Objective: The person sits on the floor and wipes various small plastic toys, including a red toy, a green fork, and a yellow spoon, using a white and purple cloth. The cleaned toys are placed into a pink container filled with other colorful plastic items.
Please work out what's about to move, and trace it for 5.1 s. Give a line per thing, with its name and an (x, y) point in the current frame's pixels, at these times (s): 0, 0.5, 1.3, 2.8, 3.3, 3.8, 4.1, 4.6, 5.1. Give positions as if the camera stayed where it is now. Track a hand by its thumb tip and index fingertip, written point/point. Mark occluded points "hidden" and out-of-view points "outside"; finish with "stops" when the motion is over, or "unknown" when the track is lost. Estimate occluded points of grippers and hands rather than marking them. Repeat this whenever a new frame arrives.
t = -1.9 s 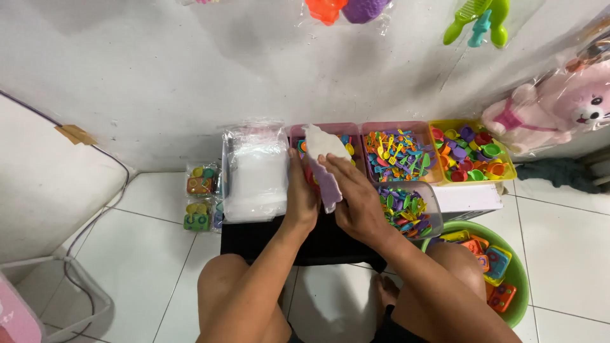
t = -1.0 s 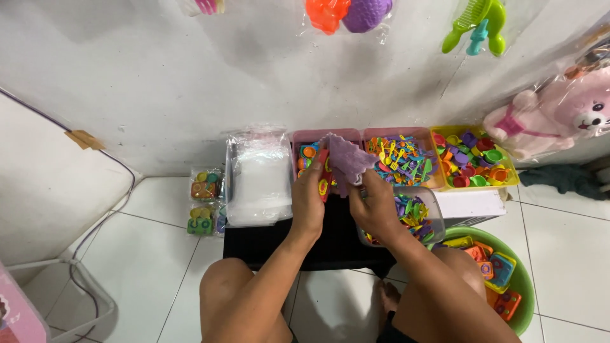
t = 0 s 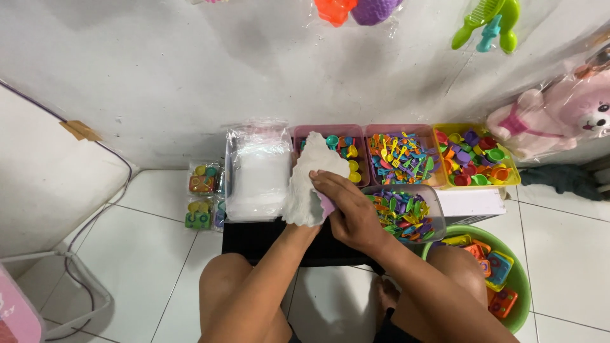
white and purple cloth: (313, 181) (320, 169) (340, 157) (318, 169) (314, 168) (323, 171) (311, 173) (306, 177) (348, 174)
red toy stove: hidden hidden hidden (305, 148) (302, 151) hidden hidden hidden (296, 161)
left hand: (296, 157)/(316, 145) (324, 167)/(335, 153) (348, 169)/(338, 198) (312, 158)/(304, 133) (300, 154)/(302, 134) (322, 158)/(330, 146) (282, 140)/(303, 139) (291, 145)/(308, 143) (284, 147)/(281, 136)
right hand: (333, 196)/(311, 182) (340, 195)/(314, 183) (356, 177)/(343, 155) (343, 191)/(330, 163) (338, 192)/(317, 166) (341, 191)/(320, 168) (341, 190)/(316, 175) (328, 195)/(305, 184) (371, 187)/(355, 168)

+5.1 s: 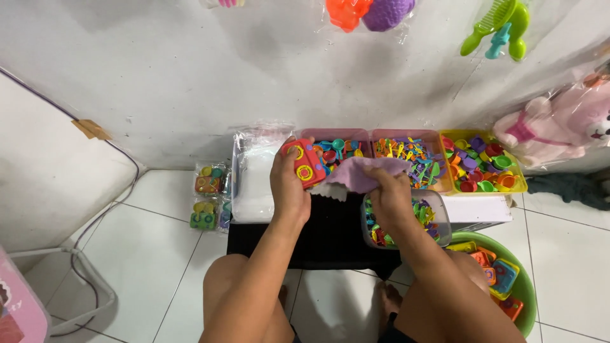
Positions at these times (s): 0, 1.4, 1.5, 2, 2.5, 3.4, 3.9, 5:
white and purple cloth: (356, 176) (350, 169) (348, 170) (326, 172) (315, 187) (305, 193) (311, 187) (340, 174)
left hand: (294, 148)/(291, 137) (348, 182)/(356, 168) (351, 177)/(351, 159) (324, 168)/(328, 150) (323, 164)/(316, 150) (289, 150)/(311, 155) (297, 151)/(305, 145) (343, 167)/(355, 161)
right hand: (379, 191)/(363, 171) (376, 186)/(366, 152) (374, 186)/(361, 158) (353, 193)/(337, 173) (342, 204)/(322, 188) (334, 209)/(310, 195) (333, 205)/(316, 180) (358, 187)/(342, 161)

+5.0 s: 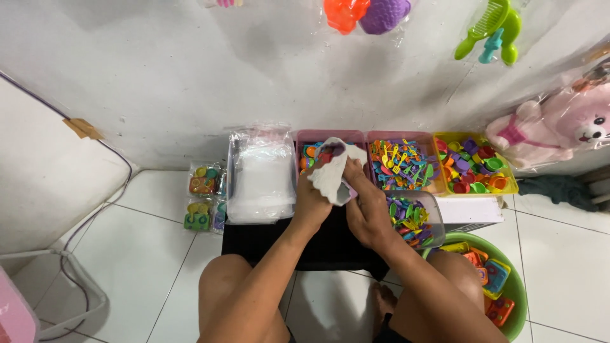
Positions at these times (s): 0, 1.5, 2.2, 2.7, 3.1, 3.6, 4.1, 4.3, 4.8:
white and purple cloth: (334, 173) (324, 171) (318, 169) (307, 173) (298, 180) (294, 185) (318, 172) (330, 163) (321, 171)
red toy stove: hidden hidden hidden (296, 150) (285, 153) (283, 157) hidden hidden hidden
left hand: (337, 166)/(348, 160) (336, 179)/(338, 167) (300, 158)/(312, 146) (282, 148)/(298, 148) (272, 147)/(290, 145) (272, 147)/(306, 146) (325, 169)/(331, 156) (339, 179)/(344, 162) (318, 172)/(334, 169)
right hand: (352, 187)/(336, 161) (347, 185)/(332, 152) (336, 188)/(327, 157) (328, 193)/(316, 165) (319, 202)/(304, 173) (316, 209)/(300, 182) (334, 190)/(323, 161) (344, 181)/(336, 151) (340, 187)/(331, 154)

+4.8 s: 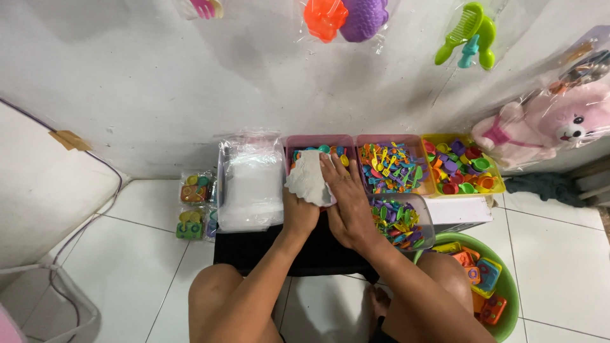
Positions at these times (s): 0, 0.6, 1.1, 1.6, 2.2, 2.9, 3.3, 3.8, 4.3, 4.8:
white and purple cloth: (309, 178) (300, 180) (291, 188) (302, 184) (293, 189) (301, 186) (288, 195) (303, 184) (313, 174) (296, 185)
left hand: (307, 178)/(323, 175) (266, 157)/(286, 156) (272, 154)/(290, 142) (280, 162)/(298, 148) (271, 163)/(292, 151) (264, 158)/(290, 147) (267, 162)/(294, 147) (274, 159)/(298, 150) (319, 179)/(324, 173) (256, 160)/(279, 150)
right hand: (329, 193)/(317, 161) (320, 202)/(305, 171) (315, 210)/(294, 181) (320, 204)/(306, 171) (313, 213)/(289, 186) (324, 203)/(305, 172) (314, 215)/(289, 189) (322, 202)/(308, 174) (328, 192)/(320, 161) (312, 206)/(302, 174)

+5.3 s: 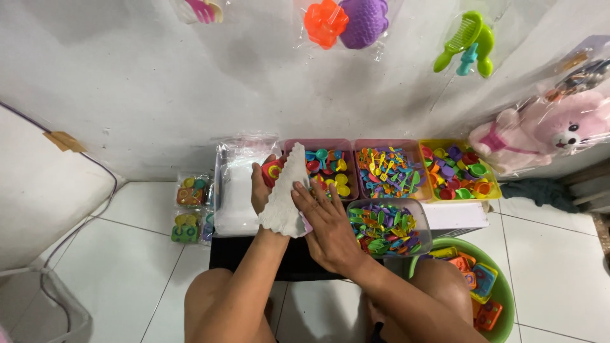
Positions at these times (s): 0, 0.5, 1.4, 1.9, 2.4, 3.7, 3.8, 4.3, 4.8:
white and purple cloth: (287, 195) (308, 176) (305, 179) (294, 188) (327, 215) (330, 224) (328, 226) (302, 223) (299, 228)
red toy stove: (273, 172) (313, 204) (289, 183) (272, 169) (277, 189) hidden hidden (313, 253) (313, 253)
left hand: (255, 160)/(277, 153) (296, 171)/(307, 167) (297, 178)/(311, 164) (262, 168)/(280, 150) (262, 168)/(271, 167) (331, 236)/(326, 228) (331, 234)/(327, 226) (312, 231)/(312, 226) (306, 226)/(309, 222)
right hand: (306, 220)/(290, 190) (325, 196)/(317, 166) (321, 201)/(309, 168) (312, 219)/(288, 194) (341, 213)/(325, 215) (379, 169)/(386, 154) (407, 148)/(412, 140) (445, 182)/(446, 178) (441, 179)/(442, 179)

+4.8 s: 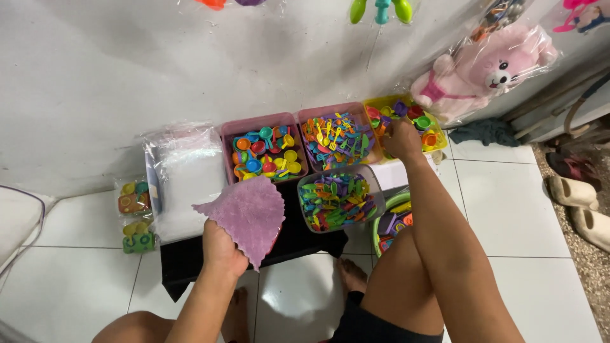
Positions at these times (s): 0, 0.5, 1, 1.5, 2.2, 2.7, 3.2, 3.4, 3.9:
white and purple cloth: (248, 216) (223, 229) (237, 215) (260, 186) (229, 184) (233, 182) (251, 186) (253, 180) (247, 191)
small purple toy cup: hidden hidden (399, 125) (279, 178) (248, 181) (249, 177) (261, 182) hidden hidden
left hand: (254, 213)/(258, 207) (215, 227)/(226, 220) (220, 199)/(233, 191) (240, 179)/(250, 171) (236, 186)/(237, 180) (248, 187)/(250, 186) (259, 186)/(263, 176) (278, 187)/(262, 169) (241, 173)/(248, 167)
right hand: (386, 136)/(388, 135) (406, 131)/(405, 126) (395, 124)/(399, 115) (288, 188)/(273, 173) (249, 190)/(237, 168) (242, 186)/(247, 159) (258, 186)/(249, 161) (269, 183)/(251, 156) (244, 196)/(245, 182)

